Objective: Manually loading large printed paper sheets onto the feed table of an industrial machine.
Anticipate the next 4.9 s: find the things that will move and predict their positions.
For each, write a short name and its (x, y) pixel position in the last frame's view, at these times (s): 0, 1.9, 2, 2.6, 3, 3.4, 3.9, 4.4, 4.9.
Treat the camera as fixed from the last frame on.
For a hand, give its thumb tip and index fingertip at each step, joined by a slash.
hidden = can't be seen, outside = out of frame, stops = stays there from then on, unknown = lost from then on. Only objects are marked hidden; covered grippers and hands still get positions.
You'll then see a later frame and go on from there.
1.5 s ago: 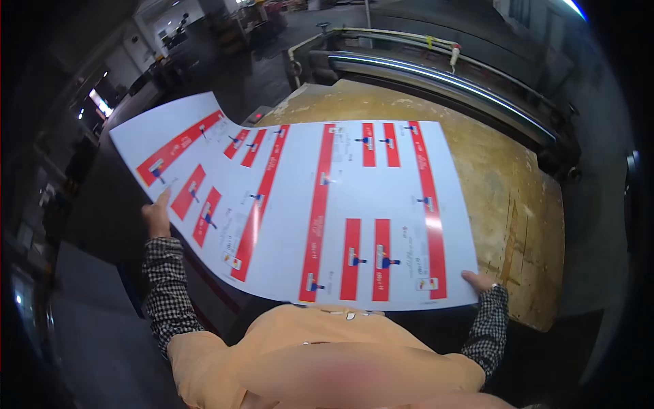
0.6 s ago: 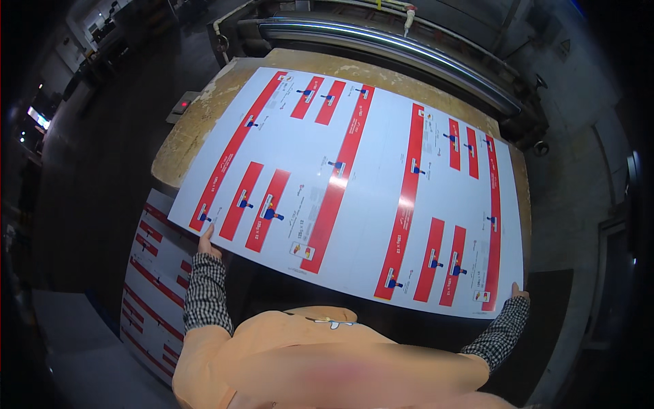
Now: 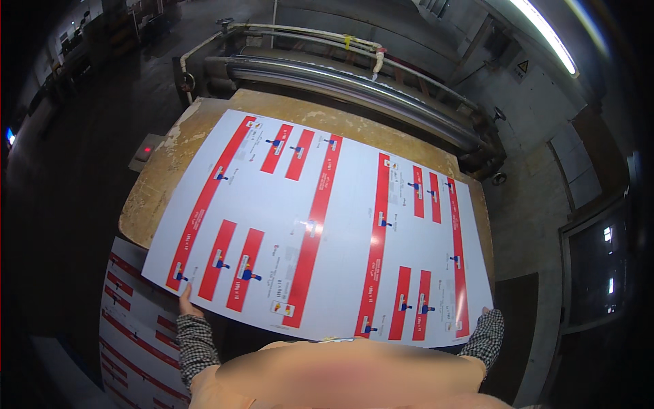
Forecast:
stack of red and white printed sheets: (342, 225) (338, 233) (343, 236) (355, 233) (339, 227) (345, 228) (344, 237) (360, 231) (347, 228)
left hand: (188, 282)/(193, 278) (139, 253)/(142, 262) (133, 255)/(137, 263) (282, 322)/(291, 325) (303, 317)/(310, 315) (301, 309)/(306, 303) (302, 304)/(304, 296) (300, 299)/(304, 294) (302, 297)/(305, 291)
right hand: (492, 304)/(500, 310) (496, 315)/(485, 322) (490, 313)/(479, 320) (486, 324)/(482, 335) (485, 315)/(474, 325) (477, 311)/(475, 322) (480, 308)/(475, 317) (482, 308)/(480, 317) (484, 304)/(476, 313)

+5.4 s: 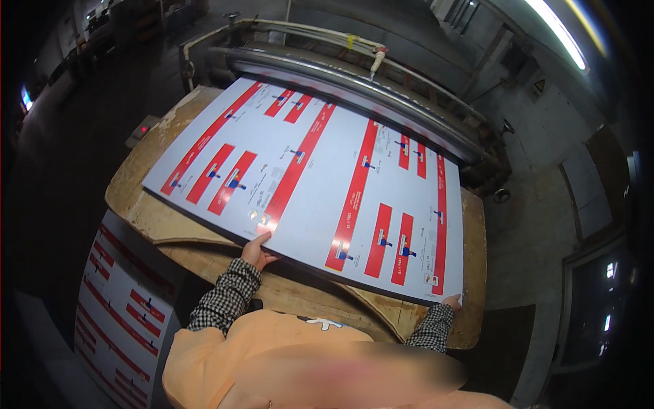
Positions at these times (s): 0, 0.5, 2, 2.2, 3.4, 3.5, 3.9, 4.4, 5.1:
stack of red and white printed sheets: (322, 182) (323, 180) (324, 180) (321, 184) (312, 200) (317, 195) (304, 246) (303, 233) (315, 200)
red and white printed sheet: hidden hidden (324, 175) (323, 173) (330, 127) (330, 127) hidden hidden hidden
red and white printed sheet: hidden hidden hidden hidden hidden hidden (326, 173) (340, 148) hidden
left hand: (270, 233)/(274, 233) (270, 234)/(274, 233) (271, 245)/(277, 241) (271, 248)/(278, 243) (271, 240)/(279, 240) (273, 244)/(281, 240) (268, 244)/(279, 240) (272, 237)/(278, 238) (264, 241)/(274, 239)
right hand: (458, 292)/(455, 305) (398, 241)/(399, 240) (300, 259)/(305, 229) (303, 254)/(304, 239) (294, 262)/(299, 234) (301, 264)/(302, 235) (309, 244)/(307, 237) (306, 222)/(310, 212) (297, 248)/(304, 247)

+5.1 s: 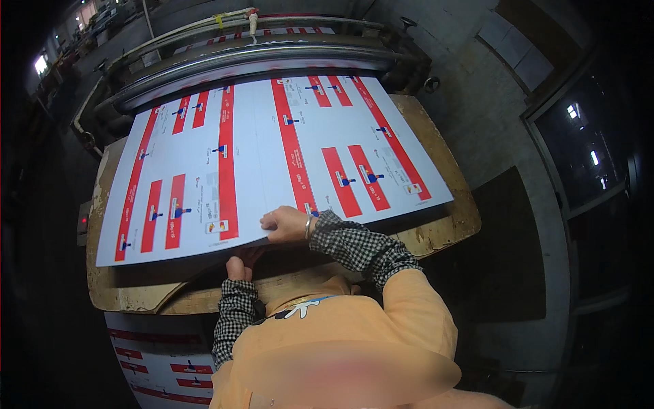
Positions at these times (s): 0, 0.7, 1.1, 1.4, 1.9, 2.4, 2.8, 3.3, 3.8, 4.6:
stack of red and white printed sheets: (261, 179) (265, 177) (264, 225) (260, 170) (263, 167) (262, 169) (265, 191) (271, 217) (263, 175) (262, 178)
red and white printed sheet: (257, 148) (247, 99) hidden hidden hidden hidden hidden hidden hidden hidden
red and white printed sheet: hidden hidden (249, 149) (252, 152) (246, 93) hidden hidden hidden hidden hidden
red and white printed sheet: hidden hidden hidden hidden hidden (256, 151) (258, 118) (246, 80) hidden hidden
right hand: (269, 233)/(274, 228) (278, 244)/(262, 217) (273, 219)/(266, 210) (274, 229)/(268, 220) (279, 243)/(263, 220) (277, 233)/(270, 224) (267, 210)/(267, 193) (276, 217)/(270, 211) (272, 222)/(269, 211) (277, 226)/(270, 219)

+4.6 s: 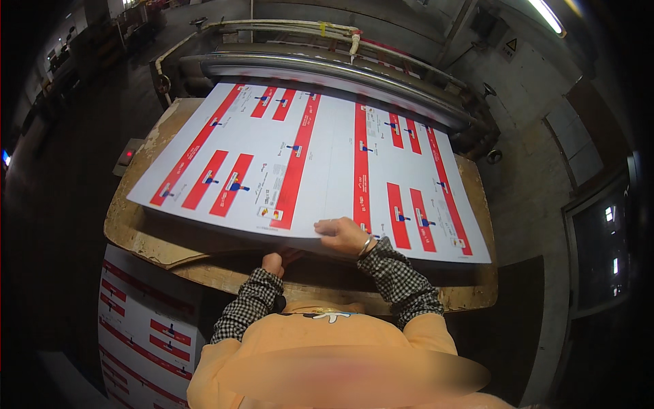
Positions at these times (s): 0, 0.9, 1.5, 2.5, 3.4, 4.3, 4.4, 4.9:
red and white printed sheet: (329, 162) (335, 108) hidden hidden hidden hidden hidden hidden
red and white printed sheet: hidden (324, 167) (325, 153) hidden hidden hidden hidden hidden
red and white printed sheet: hidden hidden hidden hidden (337, 159) (353, 117) (353, 117) hidden
right hand: (324, 238)/(319, 229) (328, 239)/(322, 228) (321, 231)/(318, 221) (324, 246)/(319, 235) (323, 231)/(318, 220) (315, 248)/(311, 231) (321, 239)/(317, 231) (318, 247)/(314, 236)

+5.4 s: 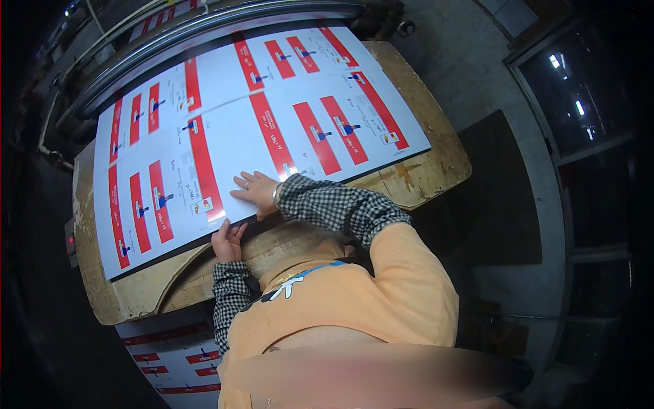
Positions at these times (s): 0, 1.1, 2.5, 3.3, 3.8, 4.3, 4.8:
stack of red and white printed sheets: (237, 148) (236, 156) (238, 147) (234, 159) (237, 160) (242, 176) (249, 193)
red and white printed sheet: hidden hidden (218, 128) (211, 87) hidden hidden hidden
red and white printed sheet: hidden hidden hidden hidden (206, 135) (212, 102) (199, 71)
right hand: (258, 216)/(237, 194) (253, 208)/(239, 185) (253, 196)/(248, 188) (251, 202)/(236, 175) (254, 196)/(245, 187) (242, 181)/(240, 164) (254, 192)/(246, 184)

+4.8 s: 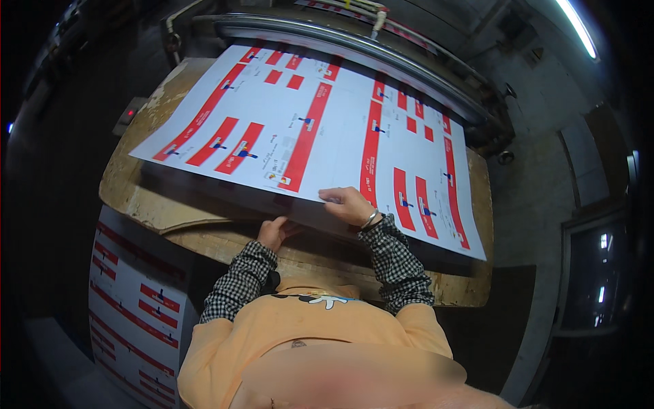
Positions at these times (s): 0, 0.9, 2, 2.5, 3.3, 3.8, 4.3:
stack of red and white printed sheets: (317, 204) (331, 160) (335, 163) (330, 165) (327, 177) (327, 165) (330, 154)
red and white printed sheet: (339, 138) (356, 90) hidden hidden hidden hidden hidden
red and white printed sheet: hidden hidden (344, 143) (353, 97) hidden hidden hidden
red and white printed sheet: hidden hidden hidden hidden (341, 129) (347, 86) hidden
right hand: (327, 209)/(323, 197) (313, 226)/(313, 199) (318, 219)/(319, 212) (312, 227)/(313, 192) (319, 201)/(321, 187) (322, 217)/(319, 194) (320, 218)/(317, 204)

